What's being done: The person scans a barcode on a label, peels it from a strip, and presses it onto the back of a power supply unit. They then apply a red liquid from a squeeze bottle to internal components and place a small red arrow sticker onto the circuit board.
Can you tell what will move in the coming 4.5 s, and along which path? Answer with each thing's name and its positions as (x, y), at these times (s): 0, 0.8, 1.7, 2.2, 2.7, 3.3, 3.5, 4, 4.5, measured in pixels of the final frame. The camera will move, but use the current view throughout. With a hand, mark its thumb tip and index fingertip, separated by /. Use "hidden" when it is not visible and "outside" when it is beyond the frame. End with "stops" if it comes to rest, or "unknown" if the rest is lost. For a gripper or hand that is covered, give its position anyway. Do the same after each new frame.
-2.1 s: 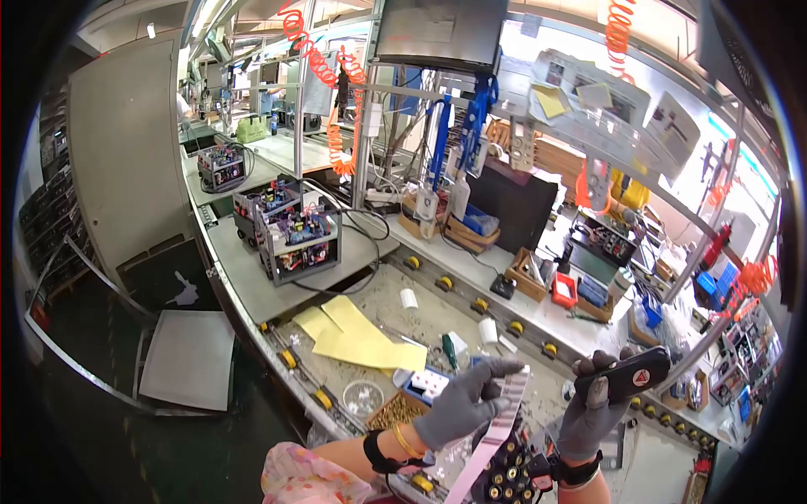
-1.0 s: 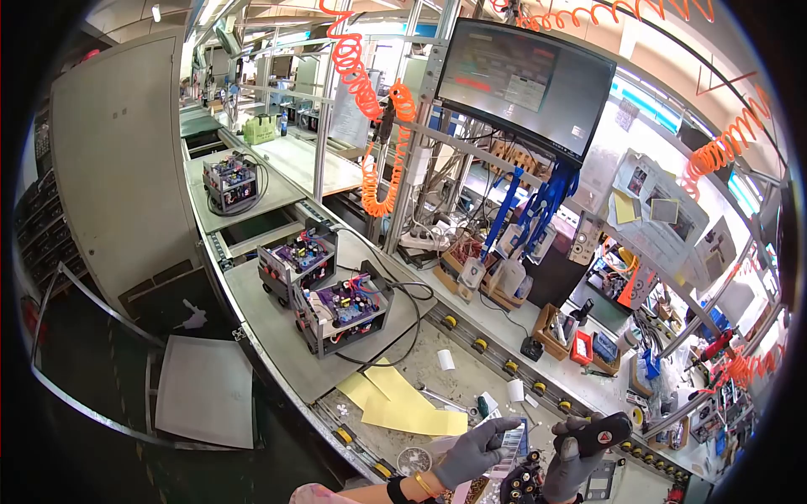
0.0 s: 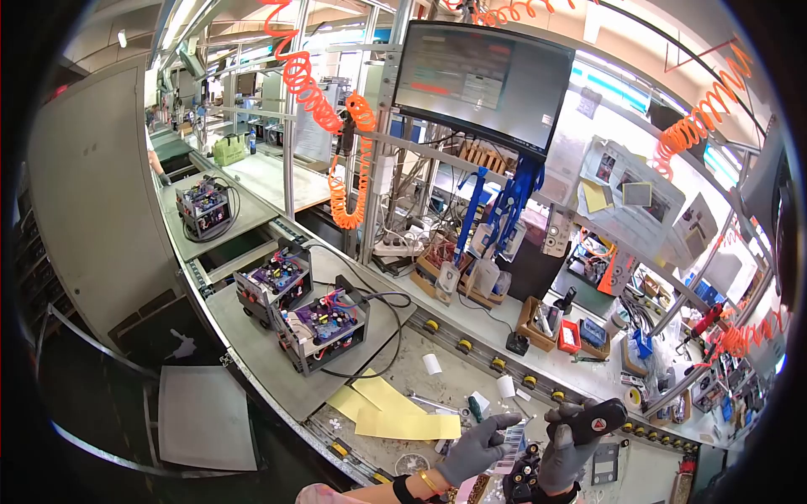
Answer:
black barcode scanner: (591, 422) (593, 423) (593, 426) (596, 432) (600, 441) (602, 449) (602, 451) (609, 438) (611, 433)
barcode label strip: (507, 451) (529, 449) (530, 452) (529, 454) (536, 461) (541, 469) (538, 474) (538, 469) (538, 459)
left hand: (502, 450)/(515, 417) (529, 446)/(534, 420) (539, 446)/(543, 420) (535, 452)/(541, 424) (534, 461)/(544, 432) (539, 467)/(549, 438) (545, 466)/(551, 440) (543, 462)/(550, 433) (538, 457)/(541, 429)
right hand: (564, 428)/(591, 400) (565, 428)/(591, 401) (564, 429)/(590, 404) (564, 433)/(591, 408) (569, 442)/(601, 417) (567, 452)/(599, 425) (567, 451)/(601, 428) (589, 437)/(611, 418) (588, 435)/(608, 416)

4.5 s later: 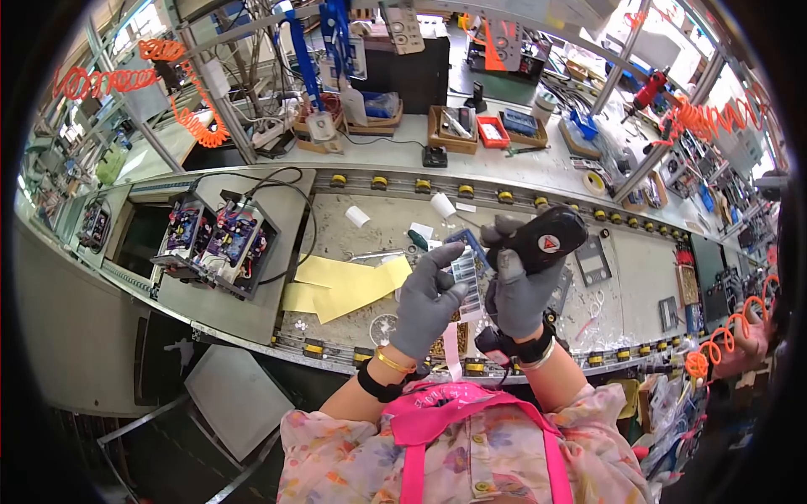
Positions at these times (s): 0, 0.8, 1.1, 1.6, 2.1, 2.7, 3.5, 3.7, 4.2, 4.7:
black barcode scanner: (541, 242) (530, 255) (530, 263) (538, 252) (514, 245) (483, 248) (461, 250) (449, 251) (445, 248) (480, 250)
barcode label strip: (467, 292) (470, 300) (468, 302) (456, 305) (441, 295) (446, 289) (445, 309) (439, 311) (438, 316) (437, 296)
left hand: (464, 290)/(454, 251) (470, 293)/(464, 253) (470, 293)/(463, 255) (459, 289)/(450, 253) (438, 278)/(434, 247) (428, 274)/(428, 247) (434, 258)/(428, 244) (427, 258)/(419, 246) (413, 257)/(411, 245) (438, 294)/(424, 242)
right hand: (503, 251)/(529, 216) (483, 271)/(520, 221) (488, 277)/(527, 223) (498, 262)/(536, 221) (503, 258)/(535, 215) (469, 271)/(463, 260) (443, 280)/(449, 273) (434, 279)/(438, 274) (428, 276)/(434, 270) (468, 271)/(473, 236)

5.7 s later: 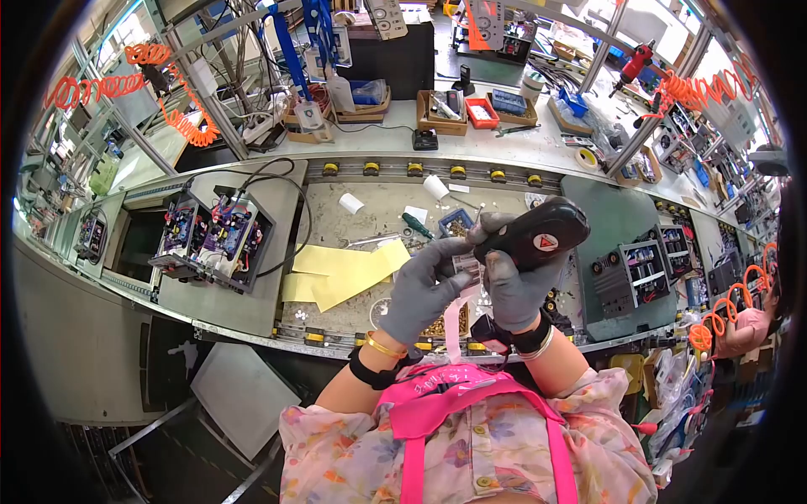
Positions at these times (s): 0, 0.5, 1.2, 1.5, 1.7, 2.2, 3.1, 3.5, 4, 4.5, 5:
black barcode scanner: (536, 237) (539, 244) (533, 249) (528, 254) (523, 254) (514, 241) (471, 140) (446, 126) (427, 123) stops
barcode label strip: (465, 283) (471, 286) (469, 287) (464, 290) (462, 296) (458, 290) (391, 299) (391, 276) (390, 258) (399, 250) (402, 254)
left hand: (467, 279)/(461, 238) (473, 283)/(469, 249) (480, 286)/(472, 247) (481, 284)/(470, 246) (478, 284)/(467, 242) (468, 280)/(458, 239) (397, 318)/(387, 278) (396, 329)/(380, 300) (405, 317)/(390, 290) (413, 304)/(395, 279) (416, 314)/(400, 287)
right hand: (492, 258)/(528, 208) (494, 265)/(538, 212) (482, 277)/(534, 211) (473, 278)/(524, 217) (472, 279)/(526, 216) (463, 274)/(518, 209) (471, 143)/(475, 137) (443, 128)/(442, 112) (429, 125)/(422, 105) (433, 123)/(425, 102) (438, 123)/(431, 103)

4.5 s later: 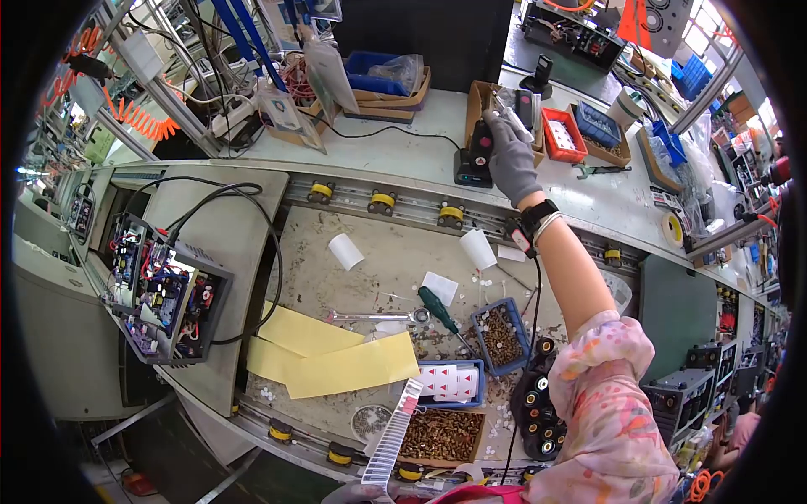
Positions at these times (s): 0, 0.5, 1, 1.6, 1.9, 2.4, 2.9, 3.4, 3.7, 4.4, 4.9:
barcode label strip: (392, 436) (393, 466) outside outside outside outside (673, 498) hidden hidden hidden hidden
green conveyor pallet: (678, 328) (678, 328) (678, 328) (678, 328) (678, 328) (678, 328) (661, 365) (646, 363) (597, 357) (571, 364) (561, 357)
open-frame power supply unit: (681, 403) (681, 403) (681, 403) (681, 403) (681, 403) (681, 403) (677, 404) (665, 415) (607, 423) (619, 447) (624, 451)
open-frame power supply unit: (719, 369) (719, 369) (719, 369) (719, 369) (719, 369) (719, 369) (716, 374) (715, 375) (685, 373) (675, 383) (668, 336)
left hand: outside/(376, 483) outside outside outside unknown
right hand: (497, 150)/(490, 110) (506, 152)/(501, 114) (509, 160)/(514, 119) outside outside outside outside (659, 497)/(665, 491) (679, 463)/(683, 457) (664, 410)/(673, 396) (665, 353)/(671, 341)

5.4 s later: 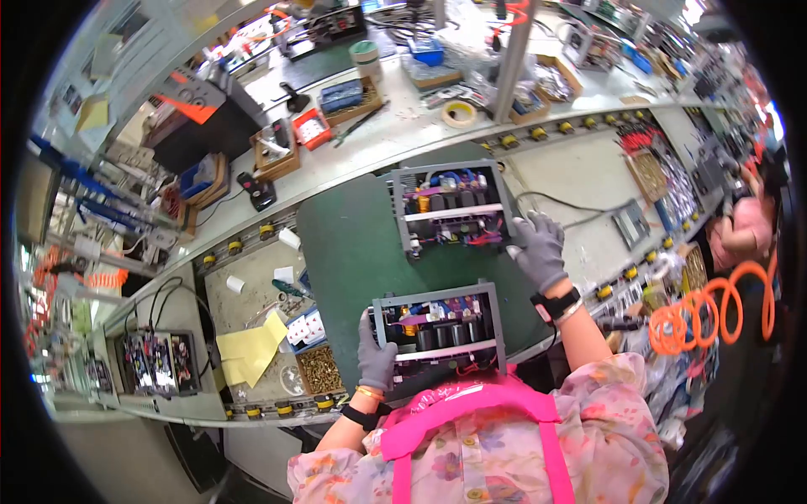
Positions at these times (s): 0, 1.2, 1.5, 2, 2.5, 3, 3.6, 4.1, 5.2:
open-frame power supply unit: (439, 336) (476, 319) stops
red squeeze bottle: hidden (611, 416) (611, 402) (524, 182) (431, 184) (435, 185) (538, 224) (533, 226) (469, 248)
left hand: (390, 346)/(365, 311) (427, 329)/(405, 295) (432, 330)/(410, 296) (433, 329)/(405, 298) (430, 327)/(403, 297) (430, 326)/(403, 297) (432, 327)/(404, 297) (430, 327)/(404, 296) (391, 274)/(378, 256)
right hand: (512, 251)/(516, 224) (630, 404)/(634, 409) (614, 405)/(627, 385) (530, 192)/(552, 162) (424, 189)/(429, 164) (430, 188)/(436, 162) (543, 220)/(555, 203) (535, 223)/(548, 205) (472, 254)/(461, 230)

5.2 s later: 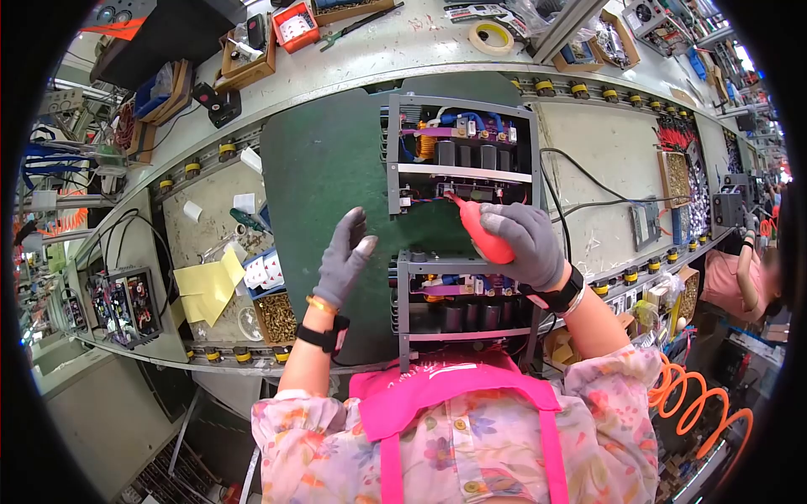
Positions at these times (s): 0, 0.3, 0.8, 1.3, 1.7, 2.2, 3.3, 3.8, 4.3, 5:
open-frame power supply unit: (460, 154) (460, 154) (460, 154) (462, 157) (470, 128) (472, 127) (473, 130) (475, 126) (459, 80) (459, 80)
red squeeze bottle: (482, 229) (480, 233) (475, 227) (452, 237) (513, 213) (474, 181) (482, 202) (534, 210) (599, 207) (458, 159)
left hand: (372, 242)/(358, 210) (393, 228)/(378, 197) (397, 220)/(385, 184) (400, 218)/(385, 184) (399, 156)/(390, 157) (389, 137)/(389, 136) (397, 142)/(386, 146) (394, 146)/(392, 150) (344, 168)/(366, 163) (414, 357)/(402, 340)
right hand: (488, 247)/(486, 220) (484, 251)/(479, 227) (471, 239)/(490, 207) (454, 251)/(459, 222) (500, 232)/(535, 213) (478, 200)/(479, 180) (483, 230)/(492, 194) (524, 239)/(554, 204) (591, 225)/(625, 200) (462, 170)/(456, 154)

